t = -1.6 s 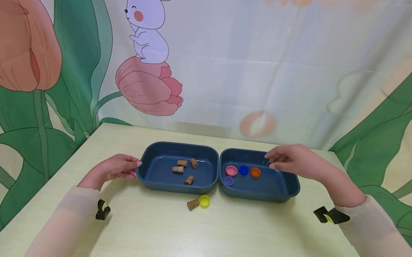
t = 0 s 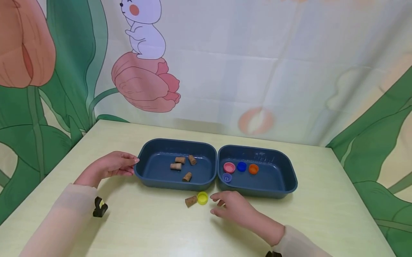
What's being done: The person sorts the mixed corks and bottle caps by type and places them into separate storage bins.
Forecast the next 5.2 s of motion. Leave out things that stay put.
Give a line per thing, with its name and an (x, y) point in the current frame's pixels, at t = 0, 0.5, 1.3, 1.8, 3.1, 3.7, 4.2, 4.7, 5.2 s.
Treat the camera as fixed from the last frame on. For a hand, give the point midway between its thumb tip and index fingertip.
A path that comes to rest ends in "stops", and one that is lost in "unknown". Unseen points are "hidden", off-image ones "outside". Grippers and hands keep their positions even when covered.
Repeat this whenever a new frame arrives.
yellow bottle cap: (202, 198) (202, 198) (203, 198) (207, 201) (242, 187) (249, 173) (252, 162) (251, 155) (246, 160)
right hand: (206, 197) (201, 192) (200, 192) (204, 193) (235, 182) (242, 170) (245, 159) (243, 152) (239, 156)

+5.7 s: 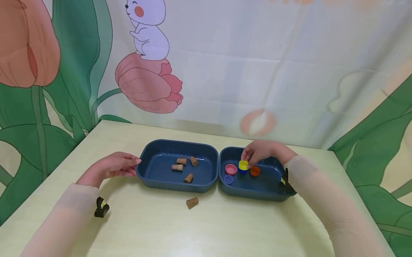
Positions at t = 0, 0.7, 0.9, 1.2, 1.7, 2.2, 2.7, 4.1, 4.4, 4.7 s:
yellow bottle cap: (243, 165) (242, 173) (241, 173) (241, 174) (239, 176) stops
right hand: (236, 161) (235, 168) (234, 168) (234, 169) (232, 171) (231, 171) (232, 169) (243, 156) (247, 157) (247, 167)

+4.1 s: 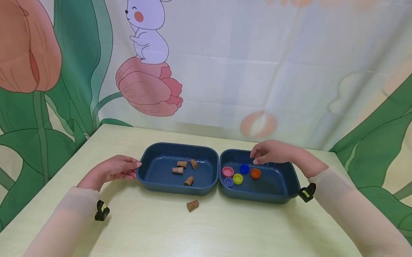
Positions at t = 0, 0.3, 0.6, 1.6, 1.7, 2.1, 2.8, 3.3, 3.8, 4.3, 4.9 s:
brown cork: (192, 206) (192, 206) (192, 206) (192, 206) (192, 206) (192, 206) (193, 205) (193, 205) (193, 206) (197, 209) (205, 191)
right hand: (243, 157) (247, 158) (247, 168) (209, 197) (207, 197) (197, 196) (194, 194) (193, 196) (194, 198) (196, 201) (204, 184)

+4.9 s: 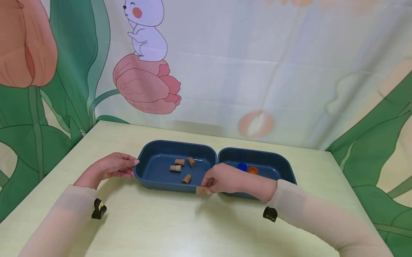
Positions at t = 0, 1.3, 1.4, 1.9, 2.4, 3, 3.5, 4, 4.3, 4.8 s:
brown cork: (202, 190) (189, 150) (185, 149) (168, 154) (164, 168) (166, 176) (168, 177) (168, 179) stops
right hand: (201, 183) (188, 146) (185, 146) (171, 150) (165, 162) (166, 168) (169, 170) (168, 171) (169, 171) (171, 168)

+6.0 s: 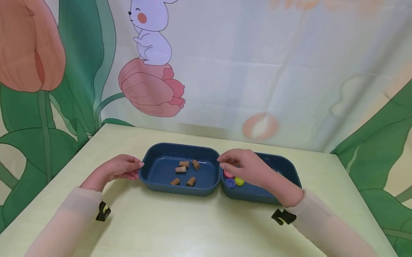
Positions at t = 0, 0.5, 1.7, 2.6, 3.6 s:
left hand: (147, 163) (146, 163) (160, 134) unknown
right hand: (213, 161) (251, 181) (284, 153) unknown

